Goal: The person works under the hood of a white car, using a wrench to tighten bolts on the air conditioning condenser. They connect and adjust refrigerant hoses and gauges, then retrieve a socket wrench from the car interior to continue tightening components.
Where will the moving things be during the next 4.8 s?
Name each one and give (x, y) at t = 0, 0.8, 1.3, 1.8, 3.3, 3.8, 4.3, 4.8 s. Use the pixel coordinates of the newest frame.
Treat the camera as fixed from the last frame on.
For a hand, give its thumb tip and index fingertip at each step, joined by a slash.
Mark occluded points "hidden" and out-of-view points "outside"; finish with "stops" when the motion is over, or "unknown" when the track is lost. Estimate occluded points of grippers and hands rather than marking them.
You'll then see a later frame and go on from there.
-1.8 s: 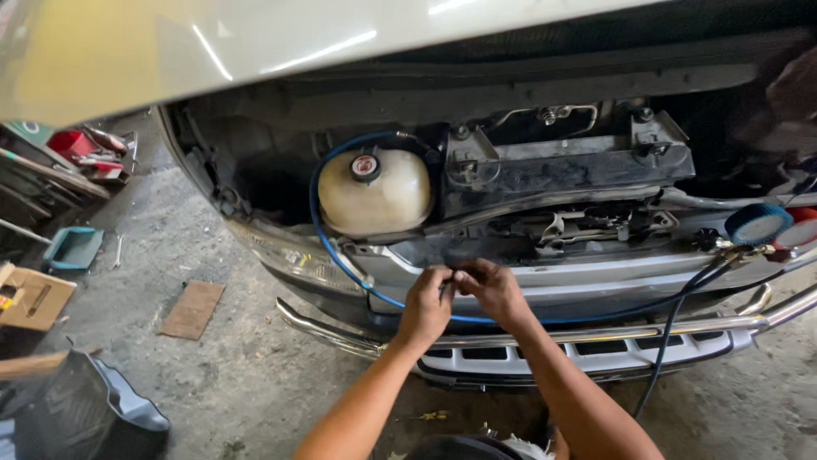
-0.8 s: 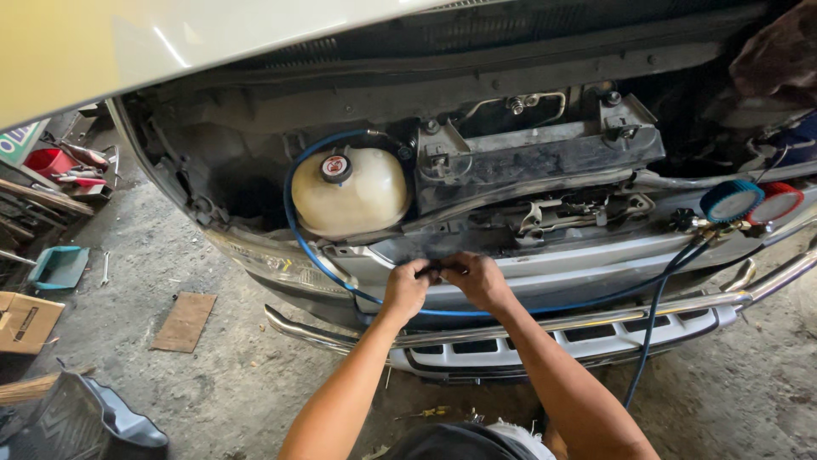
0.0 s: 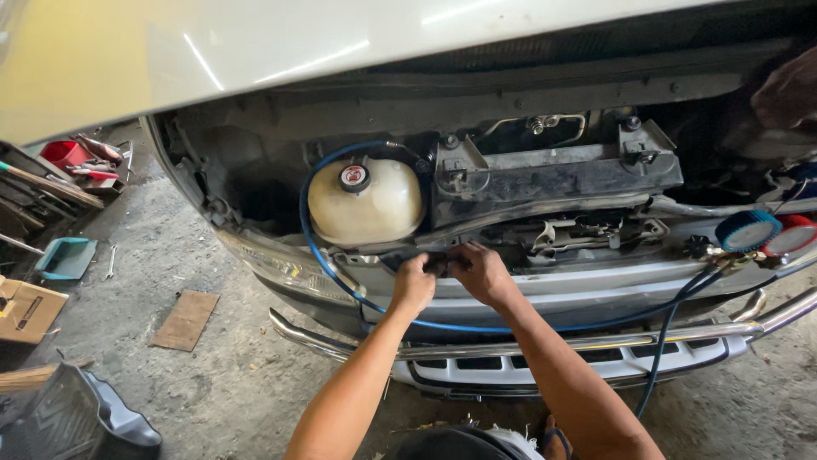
left hand: (441, 265)/(442, 258) (447, 262)/(446, 249) (440, 275)/(433, 259) (444, 283)/(430, 255) (442, 282)/(432, 250) (442, 283)/(429, 250) (441, 283)/(425, 256) (442, 280)/(428, 249)
right hand: (453, 264)/(449, 252) (462, 259)/(463, 248) (459, 240)/(459, 229) (456, 234)/(455, 230) (445, 252)/(440, 238) (450, 235)/(447, 233) (454, 241)/(449, 230) (443, 261)/(444, 248)

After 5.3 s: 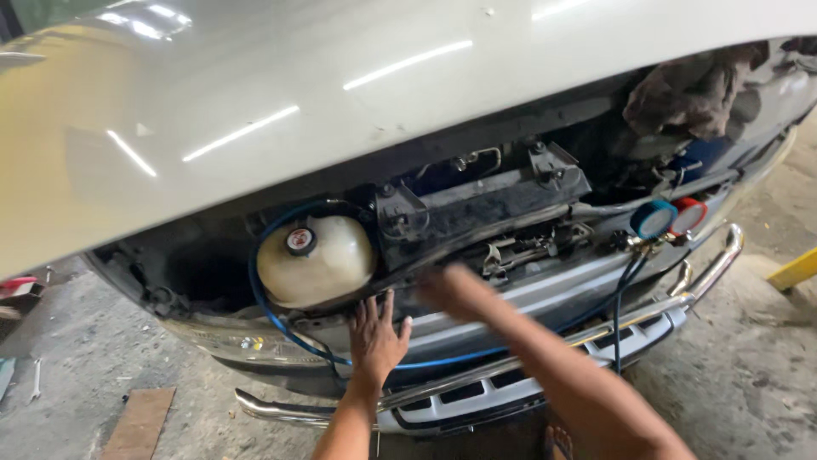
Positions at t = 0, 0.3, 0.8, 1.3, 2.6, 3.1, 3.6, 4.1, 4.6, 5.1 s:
small dark fastener: hidden hidden hidden hidden (502, 321) (550, 264) (549, 234) (551, 235) (550, 229) hidden
left hand: (408, 319)/(389, 288) (408, 316)/(388, 286) (408, 315)/(387, 284) (408, 317)/(388, 286) (500, 319)/(502, 319) (545, 268)/(546, 264) (549, 250)/(543, 226) (549, 241)/(549, 219) (545, 239)/(551, 228) (541, 239)/(545, 241)
right hand: (420, 294)/(421, 287) (439, 104)/(437, 90) (366, 62)/(367, 61) (407, 104)/(407, 110) (509, 333)/(509, 326) (558, 274)/(560, 266) (561, 231)/(566, 222) (563, 225)/(567, 219) (561, 220)/(562, 219) (557, 226)/(560, 217)

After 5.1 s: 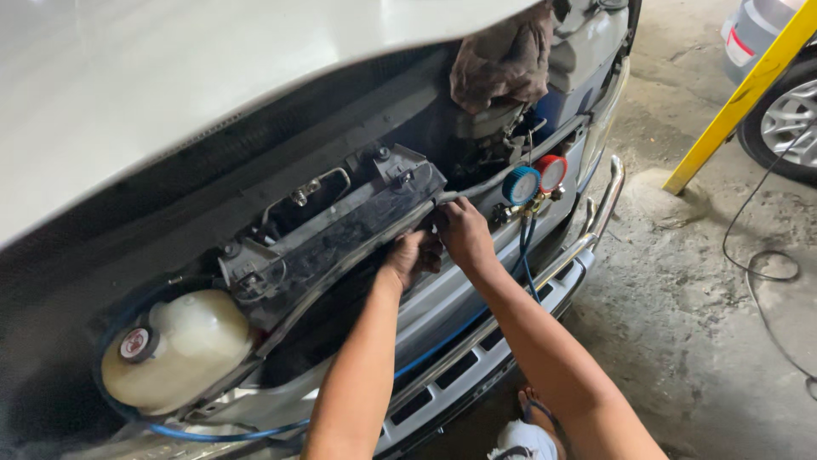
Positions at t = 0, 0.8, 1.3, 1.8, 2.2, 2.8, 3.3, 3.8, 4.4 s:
small dark fastener: hidden hidden hidden hidden (471, 284) (464, 268) (457, 243) stops
left hand: (432, 233)/(437, 233) (445, 242)/(441, 226) (342, 341)/(338, 323) (417, 310)/(414, 296) (470, 281)/(472, 279) (459, 269)/(460, 267) (449, 258)/(444, 248) (458, 258)/(455, 241) (456, 256)/(460, 238)
right hand: (437, 218)/(437, 208) (439, 132)/(446, 142) unknown

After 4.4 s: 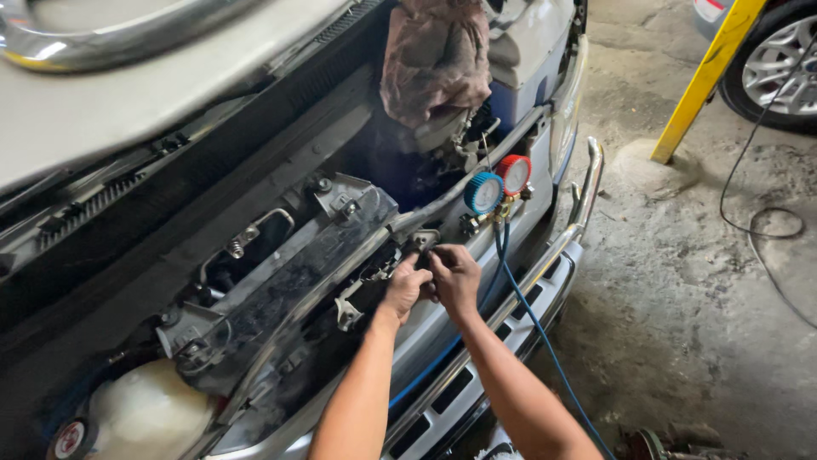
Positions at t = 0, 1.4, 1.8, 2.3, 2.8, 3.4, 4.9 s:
left hand: (431, 273)/(435, 252) (438, 276)/(426, 249) (445, 274)/(428, 248) (418, 309)/(413, 282) (187, 432)/(186, 402) (189, 444)/(182, 416) (361, 304)/(367, 322)
right hand: (433, 255)/(437, 249) (438, 247)/(441, 237) (441, 246)/(445, 239) (371, 194)/(379, 189) (18, 185)/(11, 150) (61, 171)/(64, 140) (364, 319)/(367, 315)

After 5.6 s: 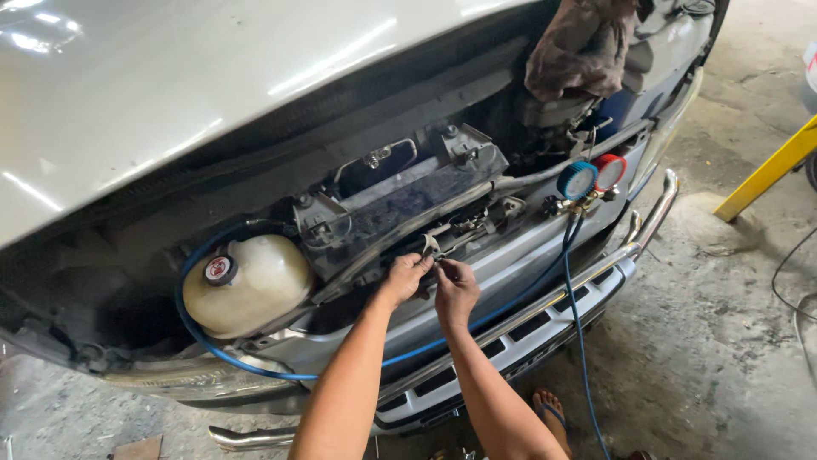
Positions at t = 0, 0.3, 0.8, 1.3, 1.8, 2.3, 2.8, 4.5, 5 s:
left hand: (434, 255)/(431, 271) (434, 254)/(434, 269) (434, 255)/(433, 270) (429, 257)/(432, 269) (427, 259)/(431, 270) (427, 261)/(429, 274) (440, 268)/(428, 268) (439, 275)/(423, 259) (368, 325)/(355, 311)
right hand: (438, 265)/(444, 261) (438, 266)/(441, 260) (436, 266)/(441, 261) (438, 260)/(440, 259) (434, 272)/(437, 263) (438, 265)/(440, 260) (462, 277)/(463, 258) (387, 84)/(393, 90) (385, 297)/(379, 305)

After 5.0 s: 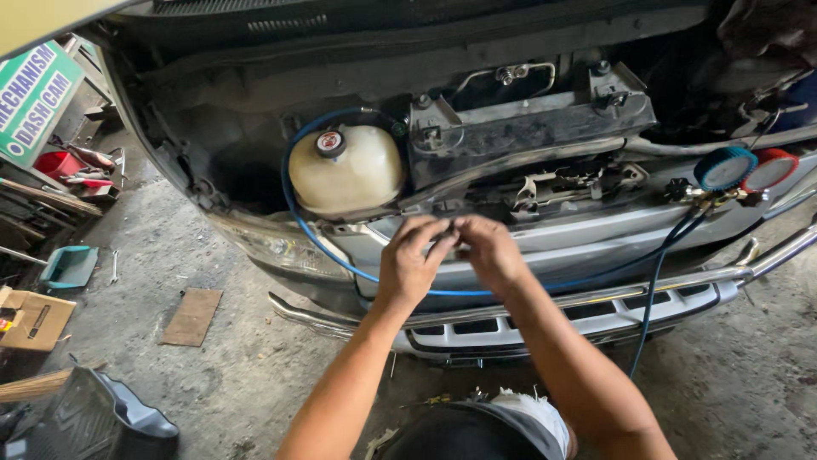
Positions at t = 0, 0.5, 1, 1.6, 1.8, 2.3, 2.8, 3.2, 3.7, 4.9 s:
small black fastener: (454, 229) (374, 271) (335, 244) (339, 242) (341, 239) hidden hidden hidden hidden hidden
left hand: (448, 238)/(441, 221) (386, 262)/(379, 256) (343, 233)/(338, 233) (344, 233)/(339, 232) (345, 231)/(339, 228) (342, 230)/(322, 220) stops
right hand: (467, 223)/(458, 228) (415, 259)/(416, 254) (393, 270)/(387, 240) (397, 275)/(389, 242) (396, 275)/(389, 242) (391, 239)/(393, 230) unknown

